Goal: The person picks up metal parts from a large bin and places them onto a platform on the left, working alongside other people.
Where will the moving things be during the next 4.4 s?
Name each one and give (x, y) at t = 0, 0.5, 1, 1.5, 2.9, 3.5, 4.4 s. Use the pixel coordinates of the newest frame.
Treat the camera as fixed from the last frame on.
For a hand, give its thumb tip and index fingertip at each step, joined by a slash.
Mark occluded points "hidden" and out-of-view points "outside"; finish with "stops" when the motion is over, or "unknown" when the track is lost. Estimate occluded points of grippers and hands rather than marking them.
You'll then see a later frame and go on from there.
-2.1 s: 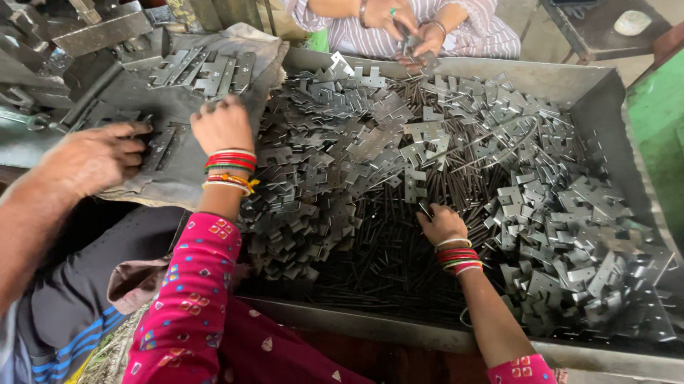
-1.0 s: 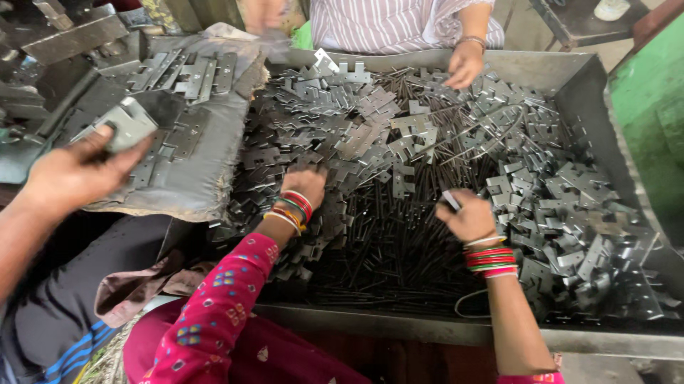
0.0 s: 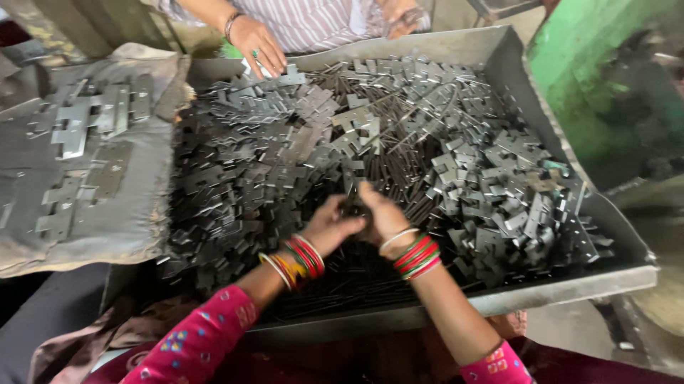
notched steel hinge leaf: (357, 205) (320, 193) (138, 138) (103, 174) (103, 174) (103, 174) hidden
notched steel hinge leaf: (348, 209) (325, 186) (130, 138) (86, 176) (86, 176) (86, 176) hidden
notched steel hinge leaf: hidden hidden (432, 200) (437, 181) (28, 201) (28, 201) hidden
dark steel hinge leaf: hidden hidden hidden (223, 167) (48, 210) (48, 210) hidden
notched steel hinge leaf: hidden hidden hidden hidden (366, 225) (345, 218) (396, 206)
brownish steel hinge leaf: hidden hidden hidden hidden hidden (271, 180) (292, 153)
left hand: (349, 220)/(348, 202) (309, 198)/(315, 180) (143, 163)/(136, 148) (212, 184)/(213, 162) (263, 202)/(262, 201) (279, 196)/(274, 187) (286, 169)/(278, 158)
right hand: (364, 184)/(347, 202) (447, 209)/(451, 200) (431, 209)/(439, 199) (492, 151)/(476, 154) (356, 232)/(368, 226) (354, 226)/(354, 216) (392, 192)/(382, 188)

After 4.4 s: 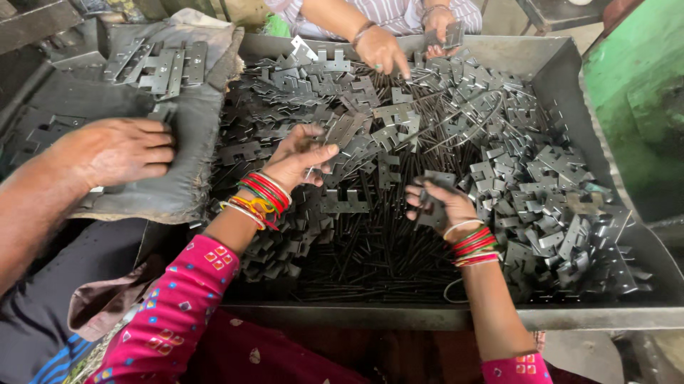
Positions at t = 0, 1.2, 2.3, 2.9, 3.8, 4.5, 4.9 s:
notched steel hinge leaf: (434, 199) (362, 196) (128, 140) stops
brownish steel hinge leaf: (342, 133) (367, 189) (145, 139) stops
notched steel hinge leaf: hidden hidden (448, 208) (435, 190) (485, 186) (377, 188) (438, 199)
shiny steel hinge leaf: hidden hidden (336, 201) (354, 196) (315, 143) (331, 169) (332, 163)
left hand: (332, 148)/(323, 137) (358, 208)/(367, 188) (309, 171)/(309, 165) (345, 200)/(346, 195) (317, 142)/(323, 134) (331, 166)/(333, 165) (330, 153)/(337, 152)
right hand: (430, 186)/(419, 180) (503, 199)/(509, 196) (441, 200)/(449, 194) (462, 170)/(451, 174) (512, 153)/(493, 162) (373, 195)/(385, 193) (441, 171)/(438, 171)

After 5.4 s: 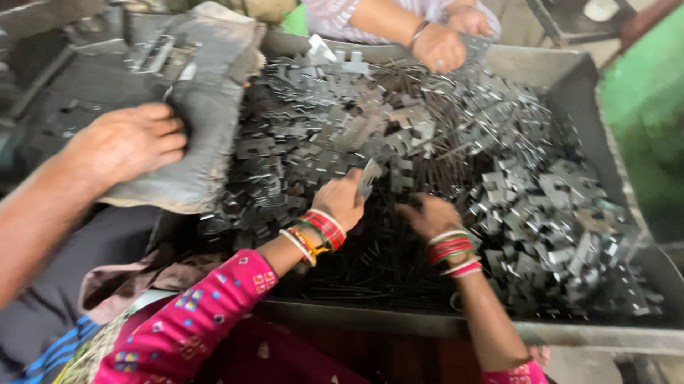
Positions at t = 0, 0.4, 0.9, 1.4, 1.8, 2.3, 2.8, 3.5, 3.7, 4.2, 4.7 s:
notched steel hinge leaf: (366, 183) (287, 161) (171, 128) hidden hidden hidden hidden hidden hidden hidden hidden
shiny steel hinge leaf: (369, 176) (283, 156) (156, 126) hidden hidden hidden hidden hidden hidden hidden hidden
notched steel hinge leaf: (447, 227) (444, 226) (431, 195) (506, 190) (390, 205) (476, 191) (458, 201) (402, 195) (388, 184) (322, 118) (276, 120)
shiny steel hinge leaf: hidden hidden hidden hidden (335, 162) (345, 162) (392, 171) (387, 199) (383, 173) (327, 113) (277, 117)
left hand: (357, 195)/(356, 174) (236, 113)/(229, 98) (291, 125)/(288, 117) (300, 200)/(299, 189) (332, 205)/(332, 188) (320, 161)/(335, 143) (374, 172)/(377, 166) (375, 221)/(377, 196) (361, 191)/(369, 175) (302, 142)/(304, 127) (205, 109)/(191, 95)
right hand: (401, 209)/(413, 202) (444, 223)/(458, 217) (450, 189)/(446, 189) (534, 161)/(518, 159) (387, 214)/(397, 209) (487, 167)/(477, 172) (436, 191)/(432, 187) (392, 197)/(379, 189) (426, 190)/(444, 182) (496, 219)/(521, 209) (467, 179)/(471, 175)

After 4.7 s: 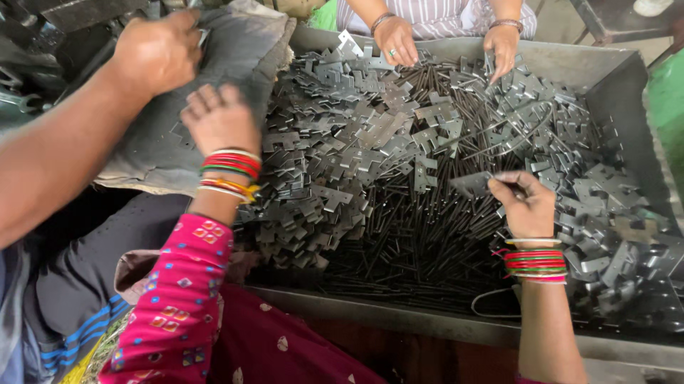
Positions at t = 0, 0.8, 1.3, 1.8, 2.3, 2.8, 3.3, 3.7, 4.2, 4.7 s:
notched steel hinge leaf: (298, 117) (219, 118) stops
shiny steel hinge leaf: (305, 115) (207, 121) (207, 121) (207, 121) (207, 121) hidden hidden hidden hidden hidden
notched steel hinge leaf: (473, 185) (421, 198) (381, 219) (446, 220) (307, 91) (252, 107) (199, 122) stops
shiny steel hinge leaf: hidden (359, 156) (367, 169) (393, 173) (320, 91) (243, 108) (163, 126) stops
shiny steel hinge leaf: hidden hidden hidden hidden hidden (527, 192) (583, 136) (422, 200) (444, 200) (412, 207)
shiny steel hinge leaf: hidden hidden hidden hidden hidden hidden hidden (367, 187) (350, 182) (401, 199)
left hand: (234, 106)/(222, 92) (356, 176)/(355, 170) (349, 161)/(354, 147) (378, 184)/(386, 163) (303, 120)/(303, 110) (193, 101)/(181, 97) (333, 206)/(331, 195) (363, 182)/(368, 178) (351, 157)/(350, 145) (401, 216)/(395, 198)
right hand: (493, 182)/(498, 178) (404, 202)/(407, 202) (395, 226)/(391, 217) (452, 198)/(436, 193) (488, 196)/(512, 194) (515, 211)/(535, 206) (566, 177)/(570, 160) (411, 208)/(410, 195) (418, 203)/(424, 198) (418, 190)/(398, 194)

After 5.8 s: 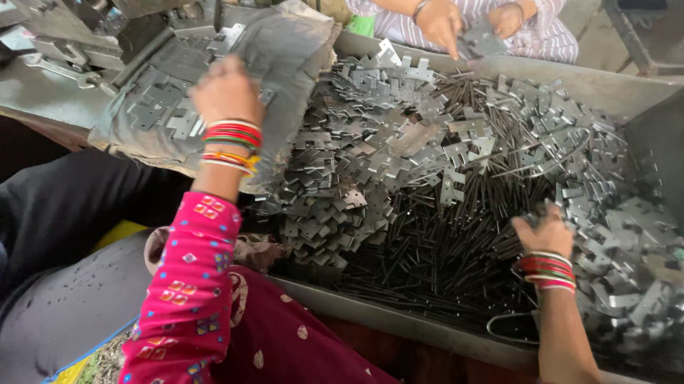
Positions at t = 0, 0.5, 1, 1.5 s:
notched steel hinge leaf: (538, 214) (586, 180) (420, 222) (471, 217)
shiny steel hinge leaf: hidden hidden (396, 186) (410, 188)
left hand: (254, 83)/(231, 71) (362, 206)/(362, 202) (383, 172)/(385, 167) (404, 187)/(401, 186)
right hand: (516, 222)/(544, 211) (579, 216)/(573, 193) (423, 234)/(431, 226) (460, 223)/(463, 217)

